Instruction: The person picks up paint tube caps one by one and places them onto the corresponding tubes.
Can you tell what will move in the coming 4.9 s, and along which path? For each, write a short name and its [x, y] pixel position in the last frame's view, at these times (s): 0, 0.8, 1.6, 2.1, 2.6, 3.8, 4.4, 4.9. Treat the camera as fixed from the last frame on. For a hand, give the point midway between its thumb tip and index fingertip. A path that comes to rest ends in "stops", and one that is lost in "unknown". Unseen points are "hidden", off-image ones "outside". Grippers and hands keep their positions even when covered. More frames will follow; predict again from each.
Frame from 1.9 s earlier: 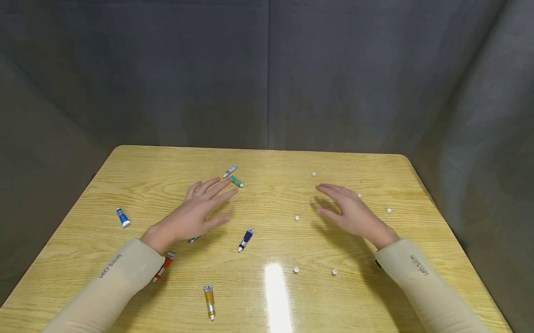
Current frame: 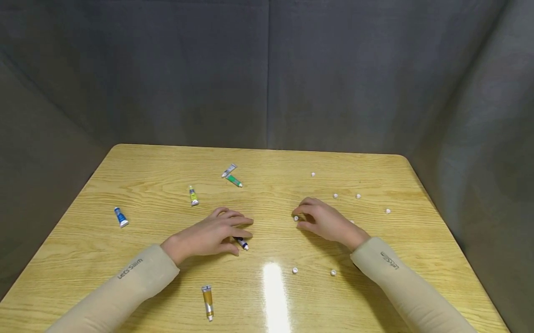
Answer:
dark blue paint tube: [241, 242] [240, 238] [246, 219] [252, 211] [260, 204] [271, 205] stops
small white tube cap: [296, 218] [296, 218] [308, 206] [307, 205] [303, 204] [292, 207] stops
left hand: [248, 241] [246, 239] [252, 222] [258, 214] [266, 206] [278, 205] stops
right hand: [294, 218] [294, 218] [306, 206] [303, 205] [299, 202] [291, 207] stops

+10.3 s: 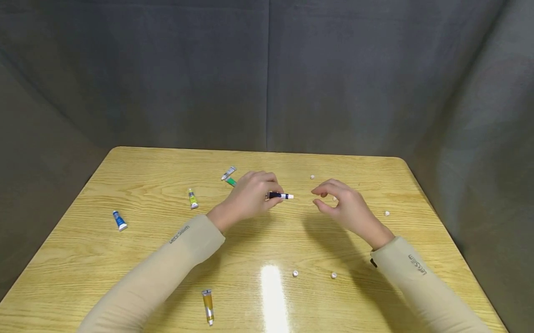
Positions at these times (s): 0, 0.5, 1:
right hand: [312, 196] [329, 188] [333, 191]

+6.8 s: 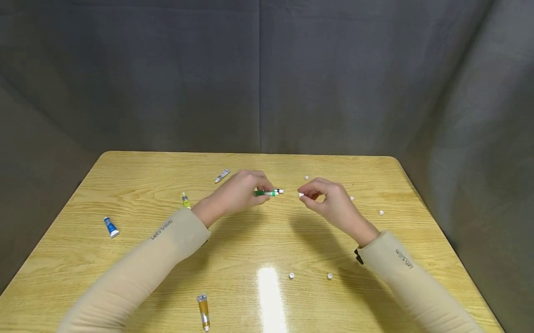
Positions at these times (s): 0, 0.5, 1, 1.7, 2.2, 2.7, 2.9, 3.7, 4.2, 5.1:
green paint tube: [265, 193] [272, 198] [277, 202] [279, 203] stops
small white tube cap: [301, 194] [295, 199] [292, 203] [291, 205] stops
left hand: [272, 195] [278, 199] [282, 203] [284, 206] stops
right hand: [299, 195] [294, 200] [291, 204] [290, 206] [291, 205] [291, 208] stops

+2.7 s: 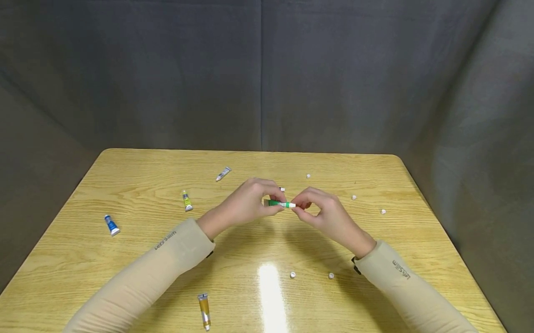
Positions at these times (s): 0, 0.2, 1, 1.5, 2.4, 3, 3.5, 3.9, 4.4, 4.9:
right hand: [293, 206] [292, 206] [291, 206] [289, 208] [291, 208] [291, 207] [291, 208] [291, 207] [292, 204] [301, 197]

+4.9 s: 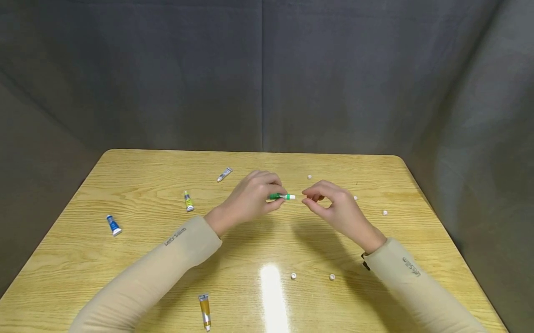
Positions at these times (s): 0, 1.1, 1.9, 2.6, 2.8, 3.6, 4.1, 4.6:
left hand: [285, 196] [280, 194] [279, 196] [279, 196] [279, 196] [279, 196] [266, 188] [245, 179]
right hand: [302, 198] [339, 210] [345, 223] [344, 225] [344, 225] [344, 225] [344, 223] [344, 216]

